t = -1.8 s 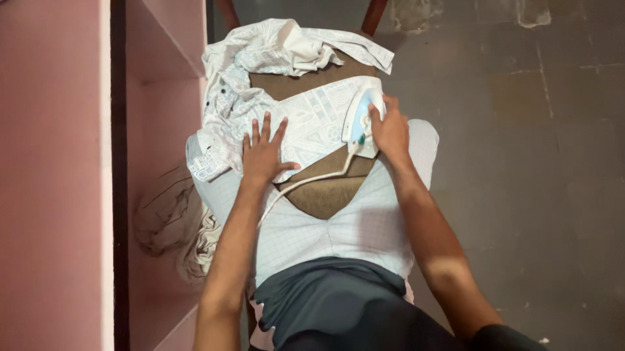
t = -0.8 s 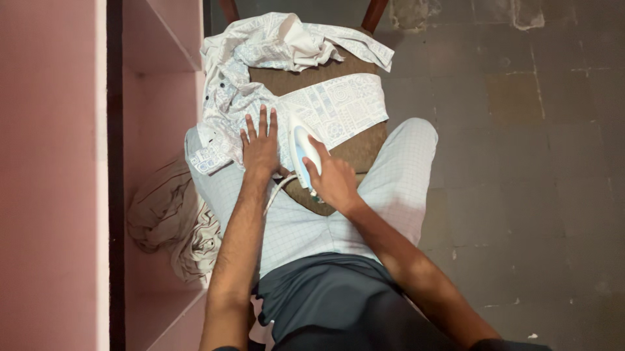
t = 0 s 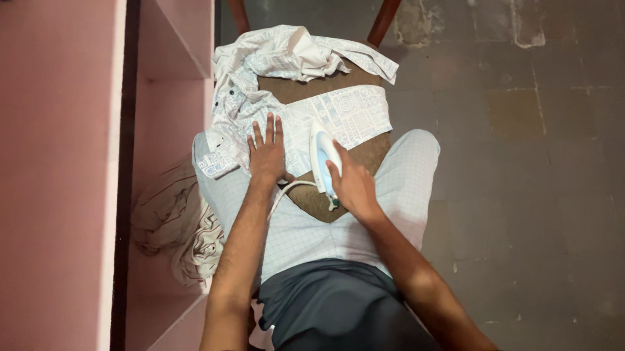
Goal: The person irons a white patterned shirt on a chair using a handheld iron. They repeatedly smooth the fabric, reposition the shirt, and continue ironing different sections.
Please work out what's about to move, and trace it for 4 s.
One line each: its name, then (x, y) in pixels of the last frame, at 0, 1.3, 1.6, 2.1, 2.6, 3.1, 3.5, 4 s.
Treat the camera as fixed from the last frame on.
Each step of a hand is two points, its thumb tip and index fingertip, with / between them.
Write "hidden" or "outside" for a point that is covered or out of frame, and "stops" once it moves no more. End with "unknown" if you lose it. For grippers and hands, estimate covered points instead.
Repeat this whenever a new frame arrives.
white and blue iron: (324, 158) (347, 111) (346, 116) (351, 105) (346, 146) (361, 109) (331, 157) (317, 124)
left hand: (289, 181)/(275, 116) (293, 184)/(278, 116) (293, 184)/(277, 118) (293, 184)/(277, 118) (294, 186)/(276, 118) (293, 182)/(277, 118) (293, 183)/(277, 118) (277, 189)/(251, 130)
right hand: (327, 160)/(334, 137) (350, 107)/(364, 89) (341, 150)/(368, 119) (338, 133)/(362, 103) (332, 179)/(358, 147) (344, 131)/(380, 90) (328, 199)/(345, 147) (312, 161)/(326, 113)

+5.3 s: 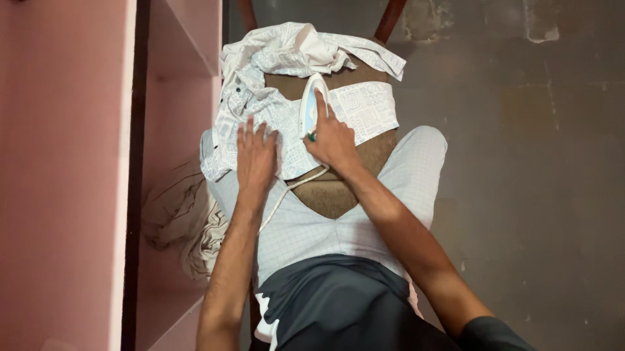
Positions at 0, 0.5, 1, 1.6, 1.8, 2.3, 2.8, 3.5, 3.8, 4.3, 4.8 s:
white and blue iron: (313, 109) (339, 146) (361, 111) (368, 95) (367, 98) (343, 130) (359, 125) (346, 98) (350, 144) (355, 99) (347, 142)
left hand: (275, 147)/(276, 133) (306, 173)/(303, 133) (295, 179)/(310, 135) (290, 174)/(314, 139) stops
right hand: (307, 142)/(322, 90) (338, 177)/(353, 129) (356, 141)/(380, 93) (359, 120)/(386, 75) (357, 124)/(385, 79) (335, 156)/(361, 110) (351, 152)/(377, 108) (340, 128)/(360, 78) (349, 174)/(365, 127) (346, 129)/(370, 80) (345, 173)/(359, 124)

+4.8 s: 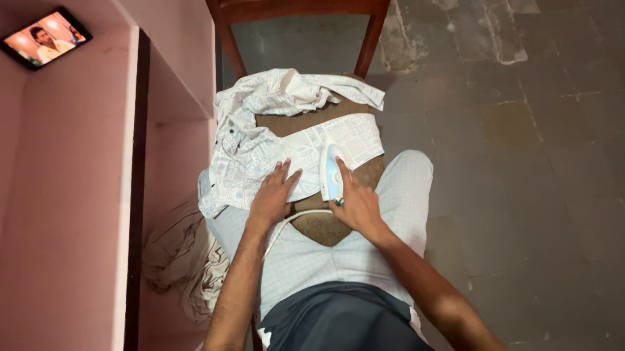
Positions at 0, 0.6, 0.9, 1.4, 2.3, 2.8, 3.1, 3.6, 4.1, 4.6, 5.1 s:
white and blue iron: (332, 174) (326, 177) (329, 160) (346, 166) (358, 149) (322, 152) (342, 135) (337, 178) (337, 133) (340, 178) (340, 141)
right hand: (333, 202)/(341, 156) (326, 206)/(332, 160) (328, 188)/(339, 141) (341, 193)/(362, 149) (346, 169)/(374, 129) (317, 181)/(333, 134) (335, 159)/(360, 117) (333, 207)/(350, 162) (332, 160)/(352, 115) (334, 206)/(352, 161) (334, 166)/(355, 122)

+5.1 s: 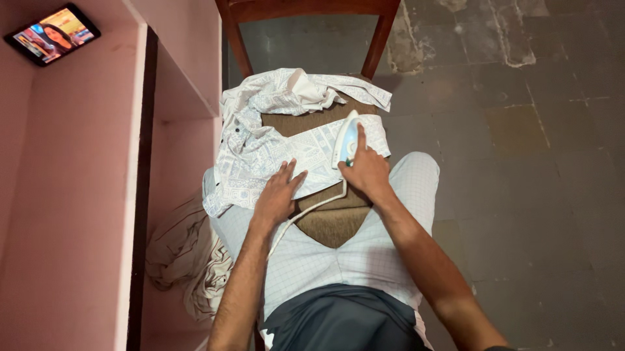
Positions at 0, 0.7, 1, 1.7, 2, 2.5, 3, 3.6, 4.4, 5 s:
white and blue iron: (348, 141) (330, 179) (341, 150) (346, 156) (355, 139) (356, 163) (352, 158) (346, 140) (364, 144) (358, 175)
left hand: (286, 199)/(306, 173) (250, 205)/(263, 196) (260, 216)/(263, 206) (305, 200)/(317, 161) (310, 191)/(314, 172) (303, 179)/(294, 166) (281, 164)/(277, 163) (285, 165)/(279, 148) (320, 202)/(325, 163) (315, 205)/(327, 165)
right hand: (341, 167)/(363, 123) (333, 199)/(340, 151) (346, 171)/(352, 129) (347, 180)/(361, 138) (351, 163)/(370, 121) (356, 187)/(371, 146) (354, 182)/(366, 142) (345, 164)/(358, 122) (355, 163)/(384, 127) (348, 197)/(379, 158)

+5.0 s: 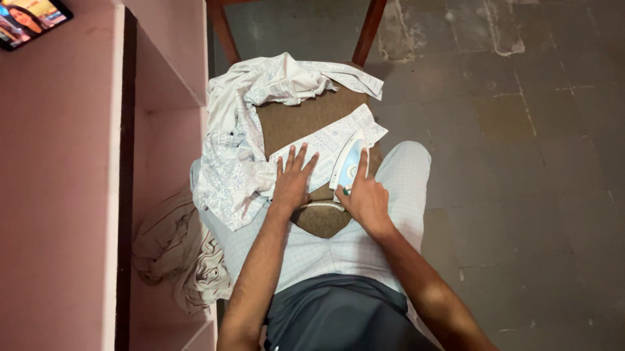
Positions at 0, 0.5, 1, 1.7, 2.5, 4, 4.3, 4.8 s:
white and blue iron: (350, 165) (362, 126) (342, 157) (338, 169) (337, 161) (348, 119) (367, 141) (328, 149)
left hand: (306, 195)/(317, 154) (305, 194)/(318, 157) (304, 187)/(324, 171) (311, 183)/(318, 179) (308, 188)/(314, 184) (310, 191)/(309, 183) stops
right hand: (339, 187)/(370, 147) (359, 141)/(387, 105) (339, 177)/(359, 133) (340, 194)/(351, 149) (341, 185)/(352, 139) (340, 139)/(370, 102) (361, 161)/(388, 126) (318, 176)/(347, 135)

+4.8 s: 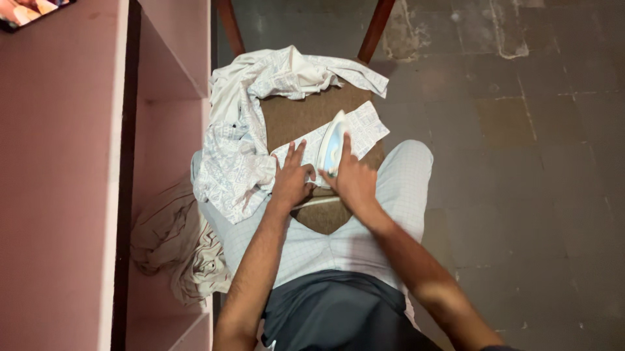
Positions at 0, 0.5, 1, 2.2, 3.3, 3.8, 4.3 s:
white and blue iron: (332, 145) (368, 118) (346, 163) (357, 159) (336, 159) (328, 131) (342, 158)
right hand: (321, 172)/(352, 132) (354, 132)/(394, 102) (336, 183)/(368, 145) (346, 177)/(380, 142) (340, 190)/(341, 146) (329, 160)/(336, 113) (332, 182)/(364, 138)

